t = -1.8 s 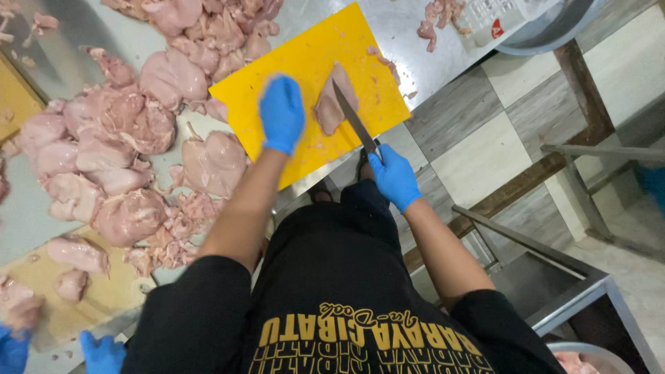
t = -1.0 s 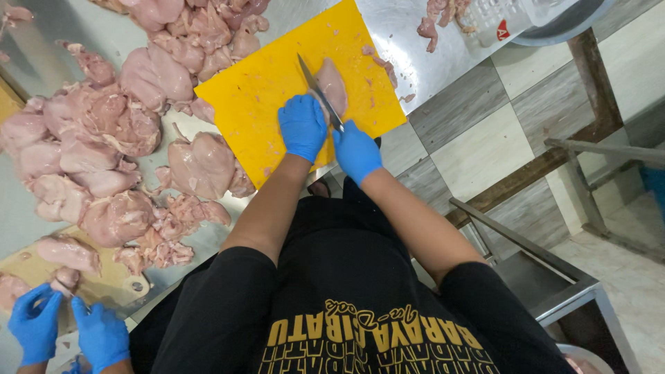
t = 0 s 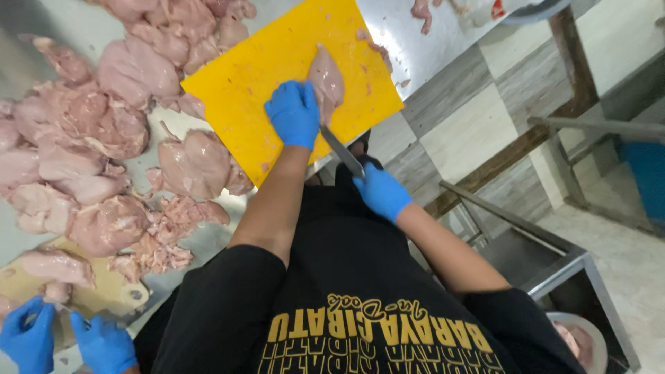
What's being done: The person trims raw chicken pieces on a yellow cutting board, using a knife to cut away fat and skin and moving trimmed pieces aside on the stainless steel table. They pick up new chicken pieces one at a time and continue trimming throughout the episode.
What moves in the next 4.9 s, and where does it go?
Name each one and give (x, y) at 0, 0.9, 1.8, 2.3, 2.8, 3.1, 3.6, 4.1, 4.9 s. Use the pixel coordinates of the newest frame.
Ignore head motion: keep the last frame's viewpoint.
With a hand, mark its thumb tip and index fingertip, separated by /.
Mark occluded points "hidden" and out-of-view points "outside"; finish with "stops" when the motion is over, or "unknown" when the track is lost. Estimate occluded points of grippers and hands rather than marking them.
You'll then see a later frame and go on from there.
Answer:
red-handled knife: (347, 158) (351, 113) (330, 109) (365, 172) (381, 157) (389, 141) (395, 152) (354, 122) (384, 137)
small chicken fillet: (325, 83) (328, 76) (333, 89) (336, 86) (330, 85) (335, 90) (343, 94) (322, 82) (331, 84)
left hand: (315, 88)/(302, 91) (315, 74)/(311, 80) (317, 85)/(311, 88) (320, 78)/(312, 81) (266, 43)/(246, 31) (332, 76)/(340, 46) (341, 100)/(335, 90) (303, 99)/(292, 87) (337, 69)/(322, 68)
right hand: (356, 180)/(366, 175) (359, 140)/(369, 132) (340, 140)/(349, 132) (373, 193)/(382, 184) (388, 184)/(398, 180) (391, 170)/(397, 173) (396, 177)/(401, 182) (355, 149)/(357, 156) (382, 161)/(381, 168)

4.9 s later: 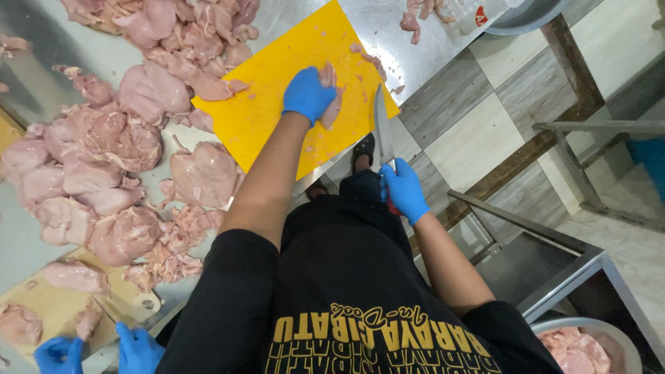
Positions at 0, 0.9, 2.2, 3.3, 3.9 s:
red-handled knife: (383, 143) (355, 140) (332, 108) (353, 136) (377, 152)
small chicken fillet: (330, 96) (338, 111) (341, 114) (333, 109) (341, 122)
left hand: (336, 81)/(321, 81) (325, 101)/(318, 107) (325, 104)/(319, 107) (245, 74)/(248, 73) (333, 115)/(331, 109)
right hand: (384, 166)/(383, 174) (357, 166)/(363, 168) (330, 142)/(340, 139) (359, 176)/(363, 174) (376, 175)/(369, 181)

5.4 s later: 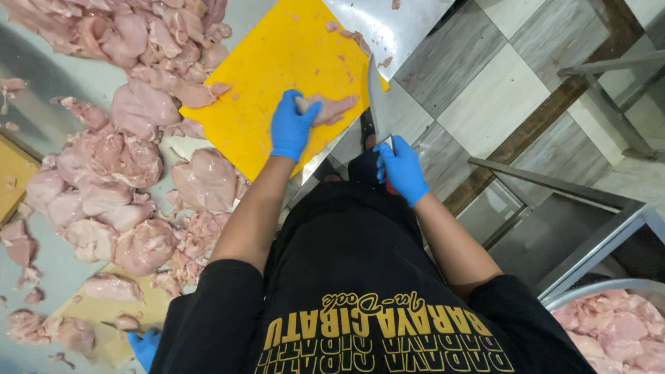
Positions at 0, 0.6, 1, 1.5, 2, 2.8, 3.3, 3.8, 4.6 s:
red-handled knife: (380, 117) (351, 133) (343, 133) (331, 122) (318, 122) (322, 141) (339, 130) (321, 118) (430, 65)
left hand: (319, 106)/(302, 99) (318, 101)/(309, 112) (317, 108)/(309, 115) (313, 107)/(305, 116) (310, 108)/(303, 117) (290, 125)/(285, 119) (295, 122)/(294, 124) (287, 131)/(298, 121) (222, 69)/(198, 47)
right hand: (381, 145)/(378, 151) (356, 158)/(359, 168) (347, 158)/(349, 168) (333, 148)/(333, 156) (322, 146)/(324, 155) (334, 172)/(343, 168) (335, 158)/(345, 145) (335, 146)/(343, 139) (431, 85)/(425, 93)

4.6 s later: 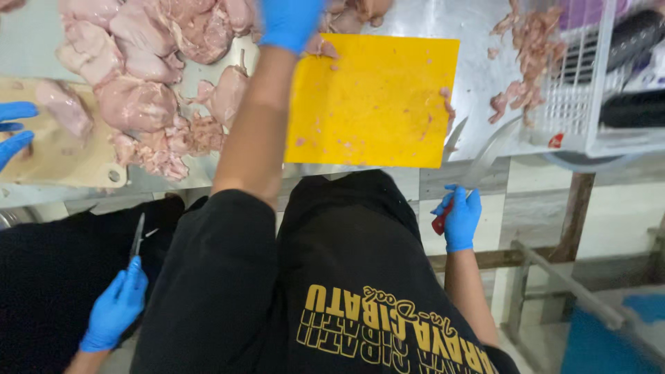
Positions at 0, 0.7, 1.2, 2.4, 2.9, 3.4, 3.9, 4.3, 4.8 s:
red-handled knife: (473, 177) (455, 126) (479, 121) (392, 116) (418, 158) (438, 87) stops
large chicken breast: (229, 96) (259, 100) (351, 81) (380, 96) (381, 102) (373, 115) (373, 112) (376, 104) (378, 101)
left hand: (339, 35)/(339, 1) (263, 91)/(244, 77) (334, 85)/(331, 74) (365, 94)/(353, 85) (366, 95)/(348, 88) (364, 112)/(354, 98) (367, 113)/(362, 85) (374, 98)/(373, 95) (377, 95)/(371, 96)
right hand: (459, 188)/(450, 189) (446, 151)/(443, 155) (465, 145)/(462, 144) (402, 137)/(408, 133) (444, 194)/(452, 189) (438, 115)/(449, 109) (378, 109)/(373, 93) (376, 102)/(377, 102) (381, 108)/(382, 106)

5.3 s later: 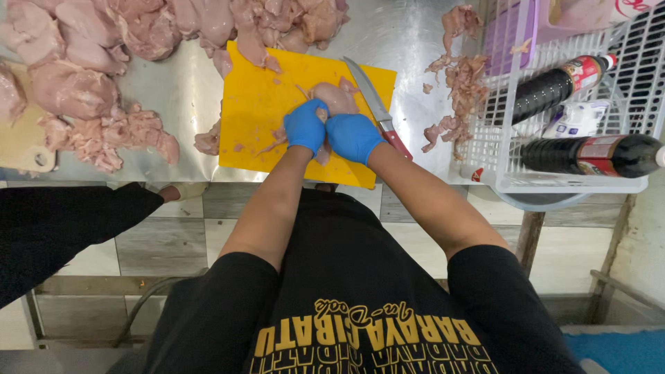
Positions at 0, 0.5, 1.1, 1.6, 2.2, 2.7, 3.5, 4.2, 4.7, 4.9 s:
large chicken breast: (322, 127) (331, 134) (325, 163) (327, 162) (321, 160) (330, 162) (304, 150) (321, 156) stops
chicken breast half: (337, 99) (337, 99) (337, 99) (337, 99) (337, 99) (337, 99) (337, 99) (335, 112) (331, 124) (331, 136)
left hand: (325, 109)/(322, 113) (323, 119)/(324, 106) (334, 159)/(322, 148) (328, 139)/(320, 133) (331, 136)/(317, 123) (348, 147)/(340, 137) (309, 98)/(297, 110) (322, 92)/(324, 89) (327, 109)/(325, 111) (341, 113)/(340, 106)
right hand: (329, 135)/(335, 138) (334, 136)/(337, 138) (328, 152)/(322, 149) (329, 146)/(325, 152) (343, 142)/(348, 148) (353, 136)/(355, 146) (529, 107)/(524, 116) (335, 112)/(333, 88) (332, 128)/(340, 113) (336, 110)/(334, 107)

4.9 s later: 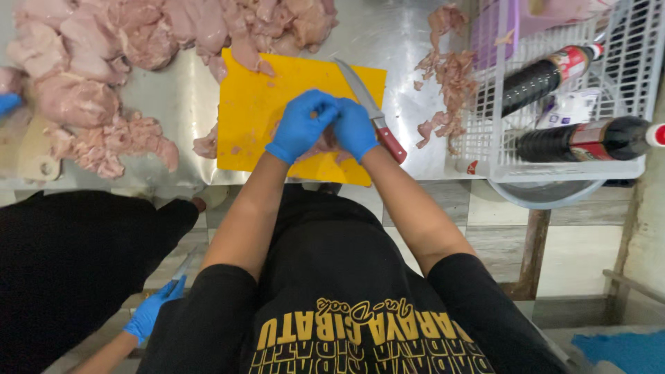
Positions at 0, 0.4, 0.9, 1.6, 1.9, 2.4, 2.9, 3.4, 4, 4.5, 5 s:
red-handled knife: (370, 108) (370, 108) (370, 108) (370, 108) (370, 108) (370, 108) (366, 108) (331, 153) (395, 101) (366, 132) (360, 105)
large chicken breast: (300, 130) (300, 130) (300, 130) (300, 130) (300, 130) (300, 130) (304, 140) (264, 144) (327, 115) (328, 115) (335, 117)
chicken breast half: (326, 137) (342, 135) (345, 137) (342, 156) (348, 150) (332, 134) (323, 117) (322, 120) (395, 68) stops
left hand: (334, 112)/(333, 106) (340, 123)/(339, 106) (345, 128)/(347, 117) (352, 146)/(345, 146) (358, 152)/(342, 155) (329, 131)/(330, 124) (300, 144)/(287, 128) (256, 137)/(252, 126) (287, 125)/(287, 127) (309, 118)/(304, 103) (326, 120)/(333, 117)
right hand: (331, 112)/(329, 109) (371, 103)/(368, 100) (346, 130)/(353, 120) (346, 144)/(348, 145) (360, 140)/(352, 149) (416, 104)/(411, 110) (369, 153)/(381, 125) (342, 173)/(350, 172) (401, 129)/(411, 132) (375, 165)/(374, 168) (346, 146)/(361, 133)

